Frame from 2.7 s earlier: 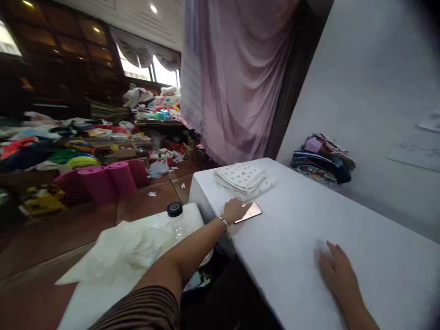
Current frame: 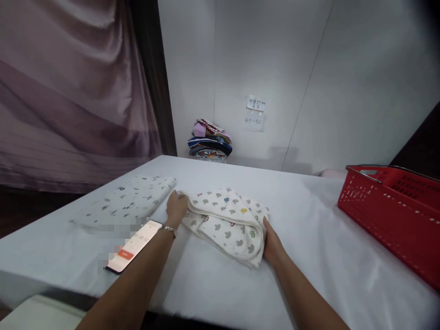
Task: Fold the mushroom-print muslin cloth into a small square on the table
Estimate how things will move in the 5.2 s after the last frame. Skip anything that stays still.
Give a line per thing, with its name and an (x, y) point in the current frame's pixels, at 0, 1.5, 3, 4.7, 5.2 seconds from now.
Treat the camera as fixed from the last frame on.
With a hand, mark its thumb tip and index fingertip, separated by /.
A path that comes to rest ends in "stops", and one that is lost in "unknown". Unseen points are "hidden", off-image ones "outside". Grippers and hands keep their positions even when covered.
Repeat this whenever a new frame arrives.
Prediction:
mushroom-print muslin cloth: (225, 223) (241, 223) (247, 210) (276, 215) (276, 213)
right hand: (260, 219)/(254, 215) (295, 244)/(293, 231) (285, 202)/(284, 199) unknown

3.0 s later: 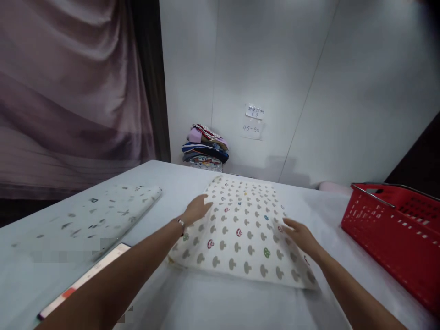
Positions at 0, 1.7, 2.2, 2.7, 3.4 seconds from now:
mushroom-print muslin cloth: (242, 231) (276, 243) (276, 243) (277, 242) (295, 258)

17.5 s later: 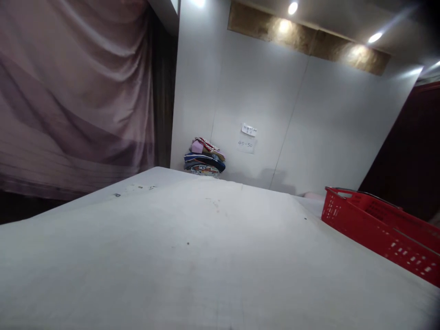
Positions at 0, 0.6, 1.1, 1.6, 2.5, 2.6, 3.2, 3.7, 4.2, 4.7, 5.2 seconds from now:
mushroom-print muslin cloth: hidden hidden hidden (244, 199) (250, 202) (254, 210) (250, 238) (244, 232) (243, 229) (244, 224) (245, 228)

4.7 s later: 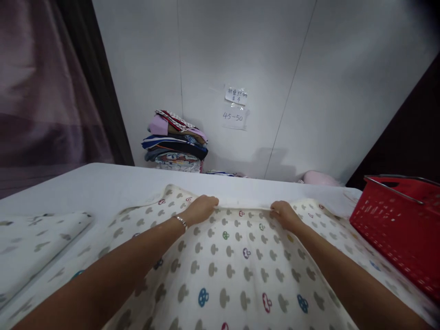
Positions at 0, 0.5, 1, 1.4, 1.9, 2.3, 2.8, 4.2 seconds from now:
mushroom-print muslin cloth: (237, 257) (239, 256) (238, 255) (238, 255) (242, 275) outside outside outside
left hand: (212, 209)/(215, 210) (217, 198)/(216, 201) (214, 199)/(216, 199) (215, 199)/(218, 197) (211, 205)/(218, 202) (177, 252)/(186, 242) (107, 256)/(113, 252) outside
right hand: (272, 211)/(270, 213) (266, 204)/(265, 207) (264, 204)/(264, 204) (266, 204)/(264, 204) (288, 206)/(287, 211) (318, 289)/(310, 285) outside outside

